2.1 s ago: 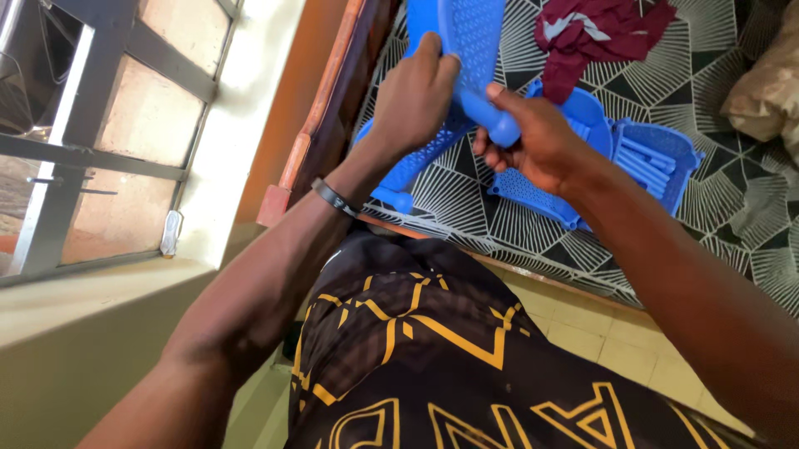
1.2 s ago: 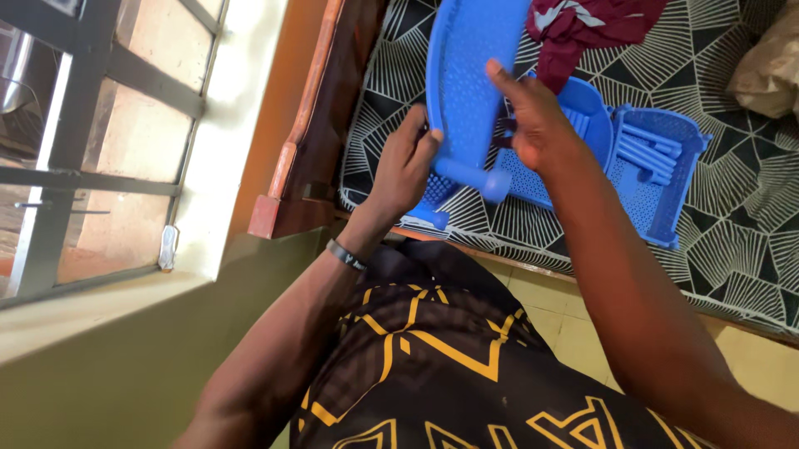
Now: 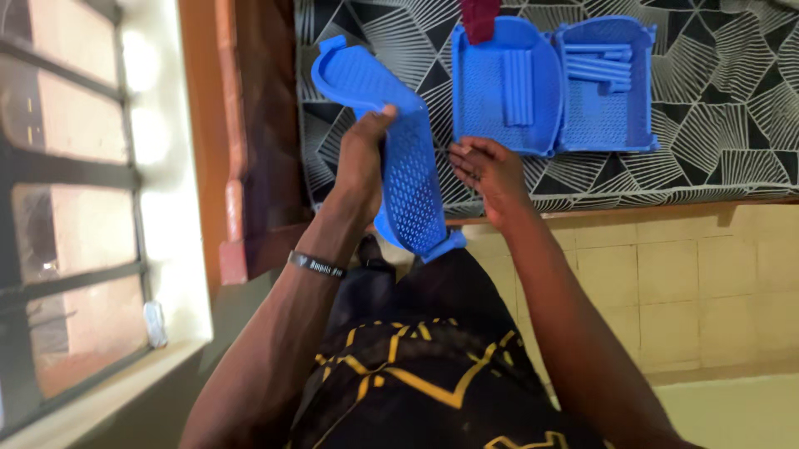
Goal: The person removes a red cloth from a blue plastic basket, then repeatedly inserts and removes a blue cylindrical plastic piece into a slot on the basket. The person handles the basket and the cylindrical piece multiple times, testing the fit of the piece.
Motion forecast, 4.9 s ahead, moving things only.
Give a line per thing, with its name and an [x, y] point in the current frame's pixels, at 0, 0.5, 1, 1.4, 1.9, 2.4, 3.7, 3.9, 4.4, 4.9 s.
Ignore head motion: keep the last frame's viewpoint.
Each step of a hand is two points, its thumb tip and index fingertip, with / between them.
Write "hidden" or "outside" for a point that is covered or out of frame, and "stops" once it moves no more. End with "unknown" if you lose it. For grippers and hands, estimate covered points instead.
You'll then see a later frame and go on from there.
blue perforated plastic basket: [397, 143] [433, 69] [446, 44] [425, 51] [369, 57] [273, 116] [248, 194] [250, 198] [248, 165] [257, 177]
short blue cylindrical plastic piece: [618, 87] [618, 87] [618, 87] [588, 74] outside [24, 29] outside outside outside [59, 198]
left hand: [391, 106]/[408, 121] [469, 90]/[465, 98] [466, 66]/[454, 77] [441, 57]/[431, 65] [361, 57]/[359, 82] [251, 96]/[249, 82] [112, 180]/[227, 123] [106, 189]/[230, 129] [157, 164]/[227, 125] [237, 159]/[237, 126]
right hand: [466, 149]/[463, 140] [551, 117]/[549, 117] [561, 105]/[577, 95] [567, 110]/[586, 86] [509, 44]/[503, 51] [256, 85]/[239, 10] [238, 153]/[220, 98] [255, 129]/[238, 74] [226, 88]/[213, 32] [263, 65]/[278, 61]

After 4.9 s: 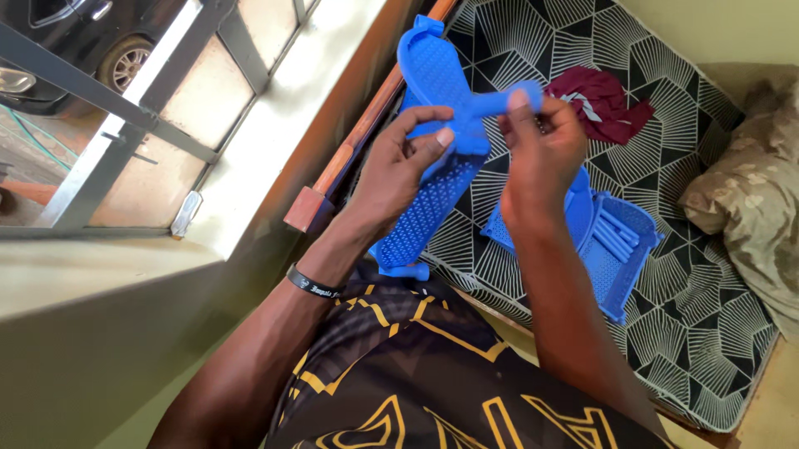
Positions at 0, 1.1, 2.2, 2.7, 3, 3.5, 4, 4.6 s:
short blue cylindrical plastic piece: [502, 101] [461, 124] [483, 134] [537, 128] [507, 176] [516, 164] [527, 143] [514, 116]
left hand: [450, 137]/[454, 118] [430, 125]/[449, 132] [452, 130]/[468, 128] [452, 142]/[434, 112] [454, 133]/[460, 126] [450, 127]/[457, 125] [464, 137]/[468, 111] [443, 119]/[456, 107]
right hand: [512, 100]/[516, 103] [462, 134]/[494, 100] [493, 91]/[492, 99] [561, 91]/[551, 94] [473, 154]/[480, 119] [480, 138]/[492, 122] [534, 98]/[533, 98] [507, 139]/[526, 101]

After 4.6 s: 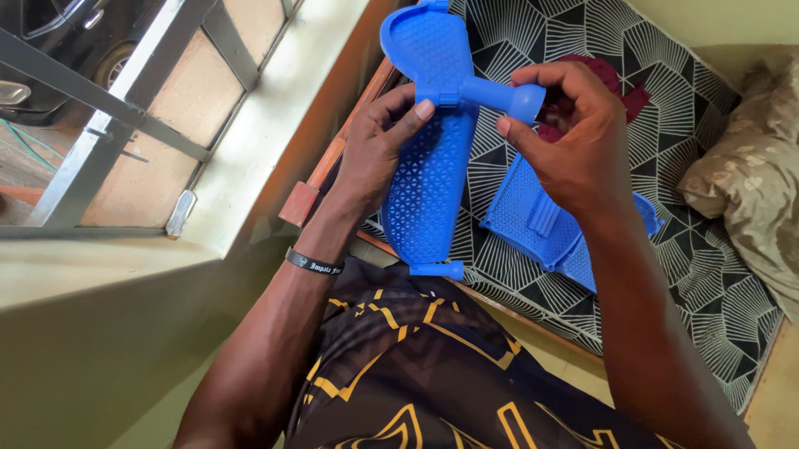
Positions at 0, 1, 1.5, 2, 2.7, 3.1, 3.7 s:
blue perforated plastic basket: [431, 143] [439, 141] [439, 142] [440, 144] [439, 149] stops
short blue cylindrical plastic piece: [503, 97] [499, 109] [501, 117] [500, 123] [500, 131] [496, 133] [498, 140]
left hand: [430, 106]/[444, 92] [437, 110]/[450, 96] [441, 115]/[453, 104] [447, 117]/[461, 111] [439, 117]/[454, 125] [442, 122]/[456, 130] [439, 126]/[450, 125]
right hand: [497, 123]/[515, 81] [499, 136]/[513, 95] [499, 141]/[510, 99] [496, 149]/[502, 111] [492, 153]/[498, 117] [490, 155]/[496, 117] [489, 161]/[496, 124]

